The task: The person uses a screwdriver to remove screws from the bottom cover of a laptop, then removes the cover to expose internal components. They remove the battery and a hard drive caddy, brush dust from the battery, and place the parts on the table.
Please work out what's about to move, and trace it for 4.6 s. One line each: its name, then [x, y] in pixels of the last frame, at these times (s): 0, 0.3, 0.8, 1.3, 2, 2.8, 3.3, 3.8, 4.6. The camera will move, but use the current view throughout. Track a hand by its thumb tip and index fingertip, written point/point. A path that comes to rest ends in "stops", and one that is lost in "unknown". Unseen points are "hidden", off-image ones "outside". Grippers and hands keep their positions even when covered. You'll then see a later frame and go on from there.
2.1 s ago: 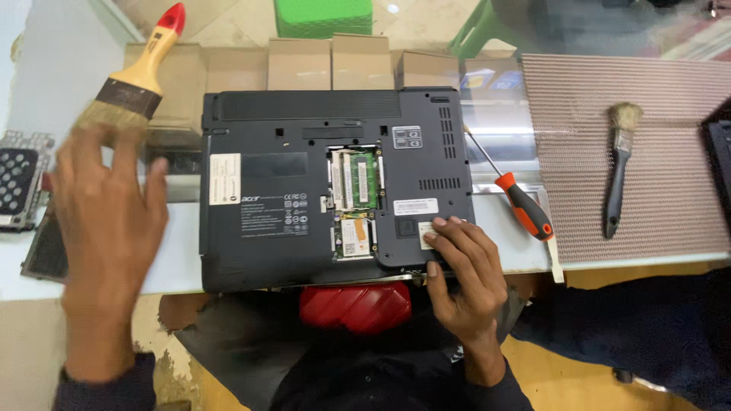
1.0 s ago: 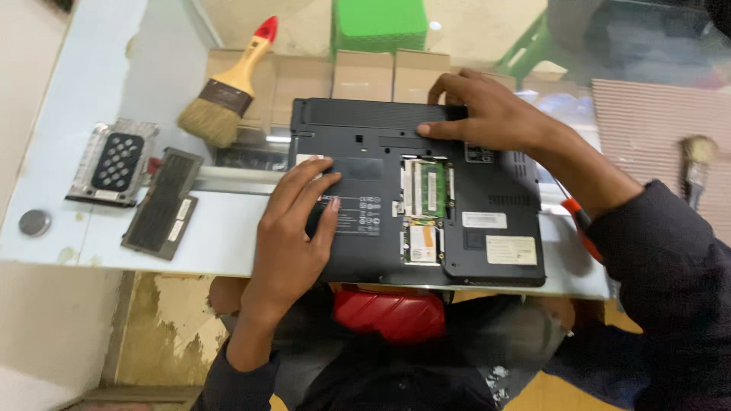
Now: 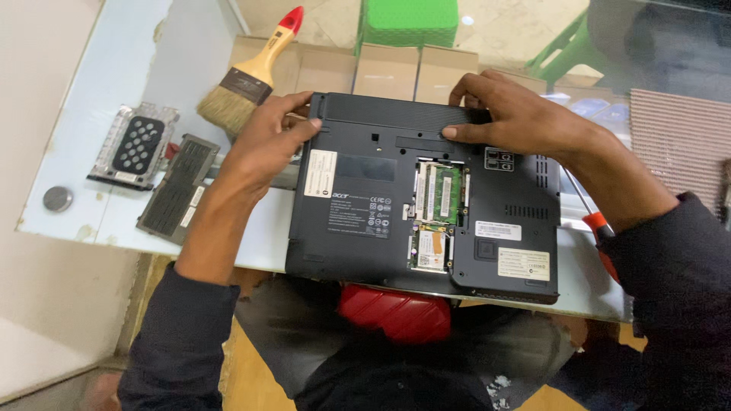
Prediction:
black laptop battery with blue label: [394, 113] [394, 113] [394, 113] [403, 114] [411, 107] [412, 21] [118, 89] [139, 104] [153, 328]
left hand: [318, 124]/[312, 98] [324, 125]/[317, 96] [323, 126]/[312, 98] [374, 121]/[367, 107] [382, 110]/[379, 101] [402, 61]/[386, 33] [98, 46]/[147, 68] [111, 76]/[178, 78] [119, 353]/[170, 297]
right hand: [449, 139]/[454, 114] [453, 139]/[455, 113] [438, 142]/[455, 114] [444, 142]/[453, 116] [440, 143]/[452, 118] [488, 64]/[495, 40] [472, 84]/[467, 68] [468, 91]/[463, 83] [214, 64]/[239, 68]

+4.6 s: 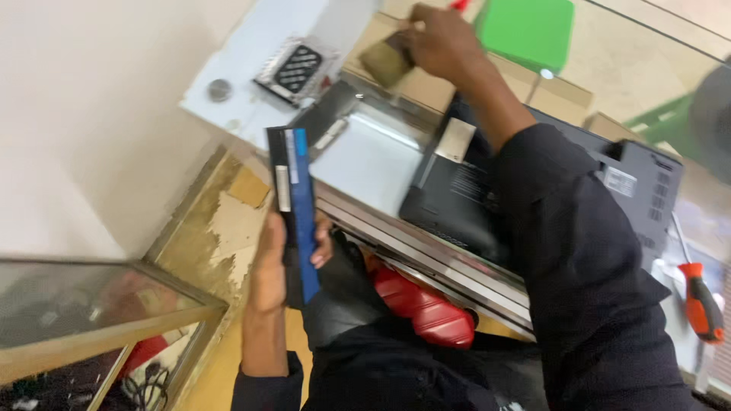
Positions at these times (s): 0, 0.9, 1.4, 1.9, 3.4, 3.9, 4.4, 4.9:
black laptop battery with blue label: [295, 215] [416, 137] [433, 155] [447, 169] [443, 215] [422, 134] [403, 108] [429, 116]
wide paintbrush with yellow and red handle: [405, 46] [574, 131] [677, 128] [586, 259] outside [647, 245] [660, 293] [668, 343]
left hand: [278, 219]/[316, 194] [422, 149]/[442, 124] [430, 166]/[466, 128] [424, 156]/[462, 156] [443, 251]/[442, 199] [418, 131]/[424, 130] [380, 80]/[405, 100] [408, 105]/[452, 102]
right hand: [395, 19]/[406, 31] [535, 128]/[502, 102] [614, 110]/[590, 91] [523, 264]/[512, 262] [667, 195]/[643, 149] [561, 223]/[549, 177] [610, 268]/[620, 237] [599, 303]/[572, 266]

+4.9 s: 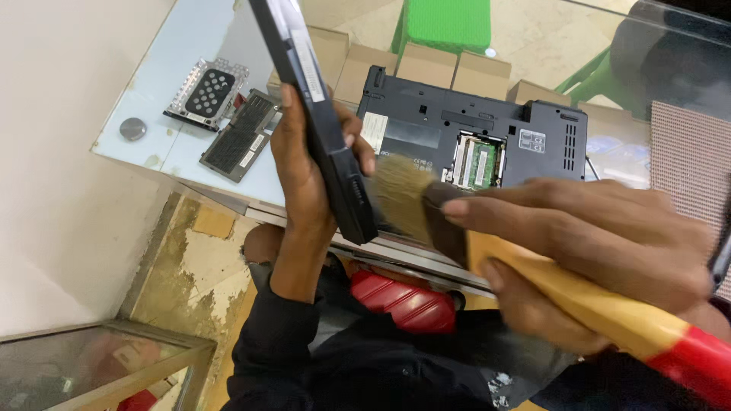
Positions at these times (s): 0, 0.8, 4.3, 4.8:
black laptop battery with blue label: [318, 114] [324, 111] [362, 36] [362, 36]
wide paintbrush with yellow and red handle: hidden [502, 285] [693, 187] outside
left hand: [287, 107]/[336, 97] [278, 92]/[325, 92] unknown
right hand: [476, 256]/[448, 227] [452, 263]/[437, 248] [671, 208]/[687, 181] [618, 236]/[633, 199]

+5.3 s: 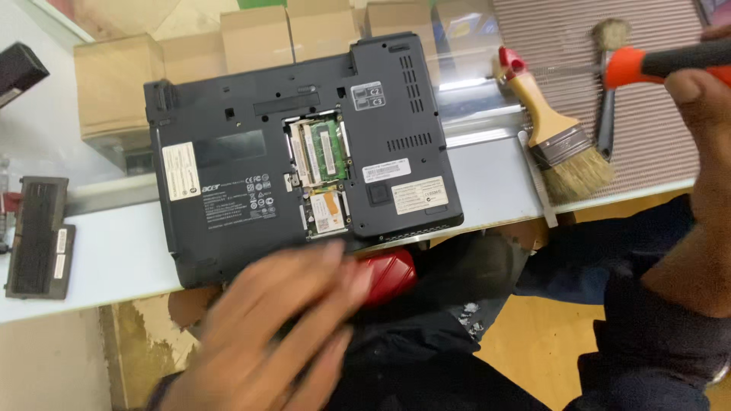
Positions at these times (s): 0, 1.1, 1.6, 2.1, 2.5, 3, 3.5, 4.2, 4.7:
orange and black screwdriver: [626, 67] [535, 113] [516, 113] [497, 112] [493, 115] [509, 115] [493, 118] [496, 123] [509, 115]
left hand: [348, 334]/[357, 284] [423, 237]/[429, 189] [423, 239]/[428, 187] [478, 143]/[479, 138] [481, 142]/[485, 129] [447, 214]/[428, 165] [428, 235]/[433, 200] [423, 228]/[435, 199] [428, 226]/[452, 202]
right hand: [689, 82]/[706, 48] [546, 89]/[581, 80] unknown

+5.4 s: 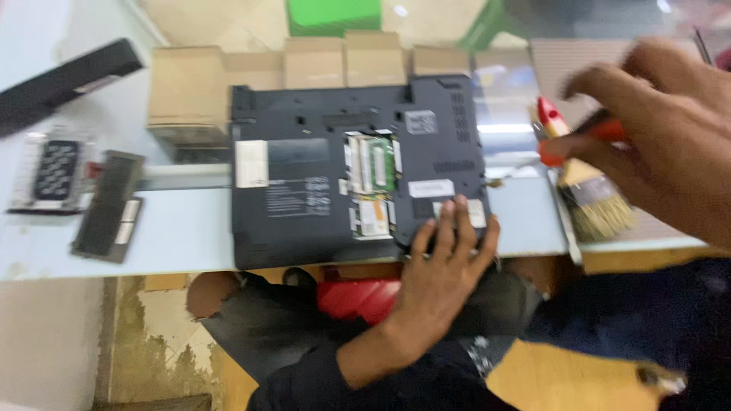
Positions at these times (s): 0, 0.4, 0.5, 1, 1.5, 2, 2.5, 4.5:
orange and black screwdriver: [555, 152] [558, 152] [552, 159] [554, 155] [565, 158] [573, 156] [563, 162] [540, 214]
left hand: [469, 251]/[494, 222] [473, 248]/[494, 222] [474, 251]/[494, 222] [473, 255]/[503, 225] [472, 253]/[503, 224] [468, 254]/[503, 224] [471, 253]/[503, 224] [355, 263]/[360, 257]
right hand: [557, 147]/[564, 105] [588, 150]/[578, 143] [580, 172]/[564, 136] [580, 173]/[560, 115] [585, 176]/[573, 129] [584, 170]/[583, 108] [582, 191]/[573, 138] [566, 191]/[574, 206]

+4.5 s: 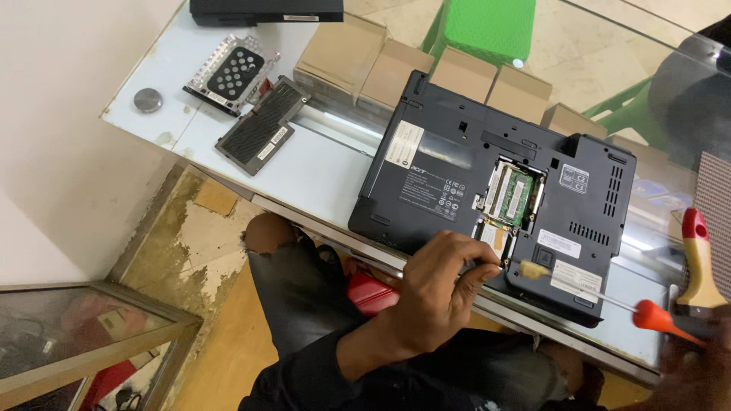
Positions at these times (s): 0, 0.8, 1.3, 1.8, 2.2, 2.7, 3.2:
orange and black screwdriver: [651, 316] [708, 310] [631, 272] [624, 280] [645, 283] [642, 273] [639, 275]
left hand: [493, 273]/[494, 269] [446, 247]/[448, 234] [429, 236]/[430, 236] [440, 246]/[438, 239] [428, 245]/[426, 235] [249, 127]/[245, 126] [250, 65]/[243, 55]
right hand: [697, 307]/[697, 326] outside/[720, 351] [636, 299]/[627, 278] [642, 306]/[617, 283] [651, 307]/[635, 289] [647, 294]/[633, 279] [645, 297]/[636, 279]

